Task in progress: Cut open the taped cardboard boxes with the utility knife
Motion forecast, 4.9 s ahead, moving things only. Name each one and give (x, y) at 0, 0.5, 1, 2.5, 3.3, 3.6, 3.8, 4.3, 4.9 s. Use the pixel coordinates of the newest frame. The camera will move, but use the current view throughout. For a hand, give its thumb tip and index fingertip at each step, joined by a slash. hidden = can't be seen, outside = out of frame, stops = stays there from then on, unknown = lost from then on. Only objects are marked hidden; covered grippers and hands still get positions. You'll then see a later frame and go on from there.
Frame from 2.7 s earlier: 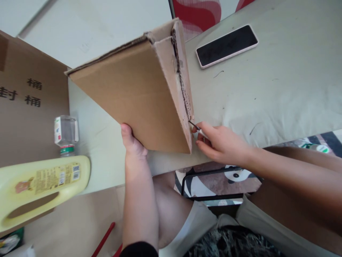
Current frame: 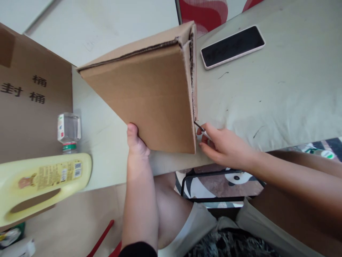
left hand: (126, 125)/(143, 109) (127, 123)/(145, 117) (127, 122)/(143, 116) (128, 121)/(143, 108) (126, 120)/(140, 107) stops

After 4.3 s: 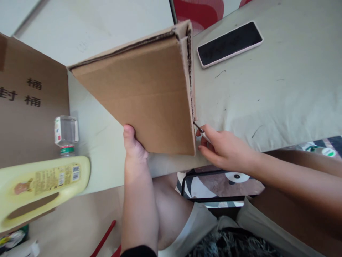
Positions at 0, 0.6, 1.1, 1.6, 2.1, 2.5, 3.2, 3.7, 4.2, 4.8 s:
small brown cardboard box: (146, 90) (147, 89) (144, 86) (146, 86) (146, 87) (153, 92) (156, 93) (156, 92) (160, 86) (161, 86)
white utility knife: (205, 135) (205, 135) (207, 137) (207, 136) (207, 136) (207, 136) (207, 137) (207, 135) (210, 132) (210, 131)
left hand: (121, 124)/(136, 111) (123, 125)/(136, 112) (125, 127)/(136, 111) (123, 128)/(137, 111) (125, 126)/(138, 114) (123, 128)/(138, 110) (123, 127)/(136, 109) (122, 126)/(138, 110) (129, 118)/(147, 110) (131, 122)/(147, 110)
right hand: (202, 147)/(200, 142) (202, 148)/(199, 142) (203, 148)/(201, 142) (203, 147)/(201, 142) (203, 147)/(200, 141) (203, 146)/(200, 141) (203, 146)/(200, 141) (203, 146)/(201, 141) (206, 142)/(207, 138) (206, 140)/(204, 135)

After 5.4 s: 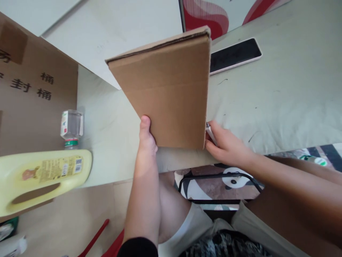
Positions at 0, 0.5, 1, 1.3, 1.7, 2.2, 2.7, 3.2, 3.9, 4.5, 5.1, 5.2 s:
small brown cardboard box: (168, 87) (175, 88) stops

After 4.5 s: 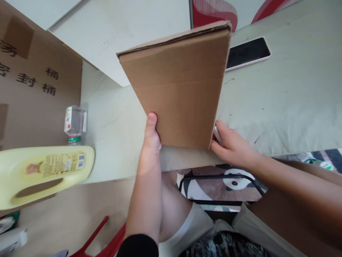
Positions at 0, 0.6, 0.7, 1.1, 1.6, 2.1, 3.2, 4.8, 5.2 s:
right hand: (210, 142)/(212, 137) (210, 142)/(213, 136) (210, 142)/(213, 136) (211, 142)/(214, 137) (211, 141)/(215, 137) (211, 142)/(211, 137) (210, 141)/(212, 137) (210, 140)/(205, 130) (210, 140)/(207, 134)

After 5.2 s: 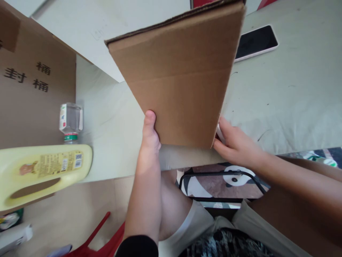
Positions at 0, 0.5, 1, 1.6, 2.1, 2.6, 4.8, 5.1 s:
small brown cardboard box: (180, 74) (179, 73) (179, 73) (180, 75) (170, 79) (168, 81) (199, 83) (199, 83)
white utility knife: (220, 132) (220, 133) (220, 134) (220, 133) (221, 126) (222, 127) (231, 123) (231, 123)
left hand: (147, 108)/(158, 99) (145, 108)/(158, 101) (148, 109)/(159, 105) (146, 109)/(158, 102) (137, 107)/(155, 99) (136, 106)/(153, 97) unknown
right hand: (212, 138)/(208, 132) (212, 138)/(212, 134) (212, 139)/(211, 134) (212, 139)/(214, 136) (216, 135)/(217, 136) (216, 134)/(217, 135) (219, 128)/(220, 121) (219, 127)/(220, 122)

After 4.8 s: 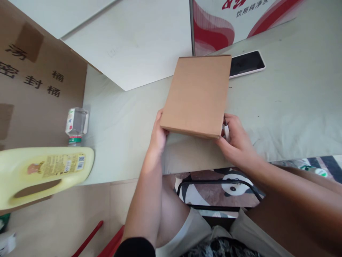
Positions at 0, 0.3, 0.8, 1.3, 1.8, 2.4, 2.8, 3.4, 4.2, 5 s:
right hand: (215, 136)/(216, 129) (215, 135)/(216, 130) (215, 136)/(216, 132) (214, 137)/(217, 136) stops

